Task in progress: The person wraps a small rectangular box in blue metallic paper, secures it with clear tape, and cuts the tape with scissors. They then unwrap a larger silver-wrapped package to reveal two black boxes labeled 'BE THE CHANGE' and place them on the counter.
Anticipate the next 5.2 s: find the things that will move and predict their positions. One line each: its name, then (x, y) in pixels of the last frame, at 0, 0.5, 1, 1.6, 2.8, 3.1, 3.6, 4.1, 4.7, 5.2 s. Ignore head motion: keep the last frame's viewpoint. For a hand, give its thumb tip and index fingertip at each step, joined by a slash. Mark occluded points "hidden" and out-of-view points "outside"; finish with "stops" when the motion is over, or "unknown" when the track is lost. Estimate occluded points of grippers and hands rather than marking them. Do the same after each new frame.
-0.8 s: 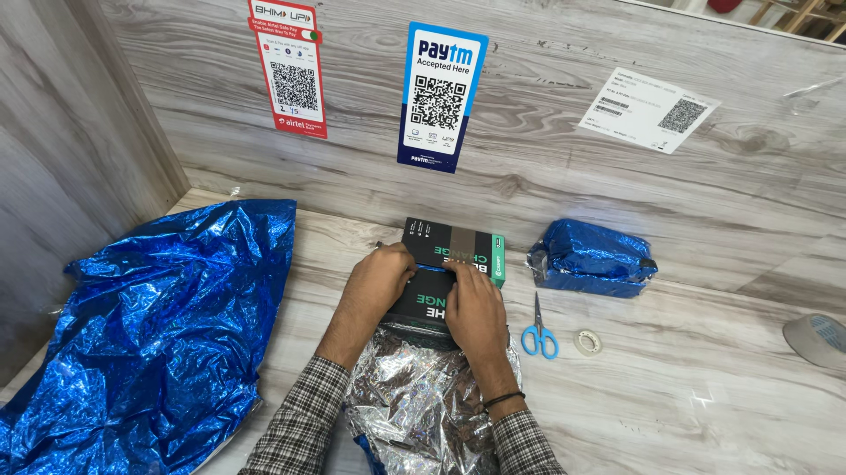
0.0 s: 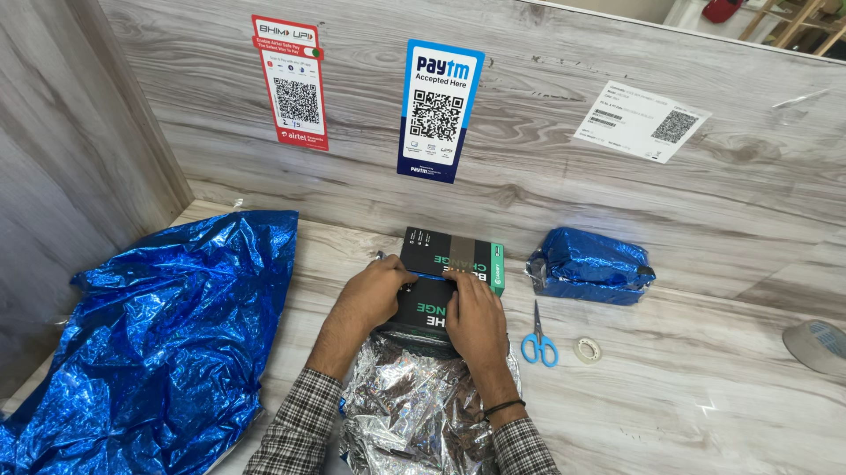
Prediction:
left hand: (388, 295)/(412, 280) (389, 308)/(414, 273) (391, 304)/(417, 281) (396, 275)/(395, 261) (396, 283)/(394, 279) (390, 291)/(394, 285) (367, 273)/(363, 257) (373, 310)/(367, 303) (371, 302)/(366, 301) (367, 297)/(363, 296)
right hand: (455, 295)/(450, 275) (456, 295)/(451, 276) (457, 295)/(453, 276) (456, 295)/(451, 275) (457, 296)/(451, 278) (457, 296)/(452, 277) (457, 299)/(451, 281) (418, 330)/(432, 290) (420, 333)/(426, 294) (428, 330)/(432, 291)

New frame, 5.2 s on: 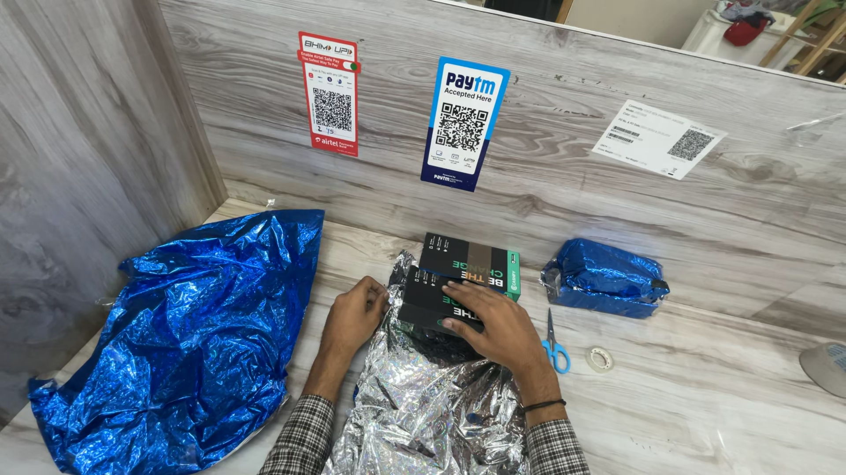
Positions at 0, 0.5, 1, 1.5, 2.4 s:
right hand: (444, 327)/(449, 291) (443, 343)/(446, 303) stops

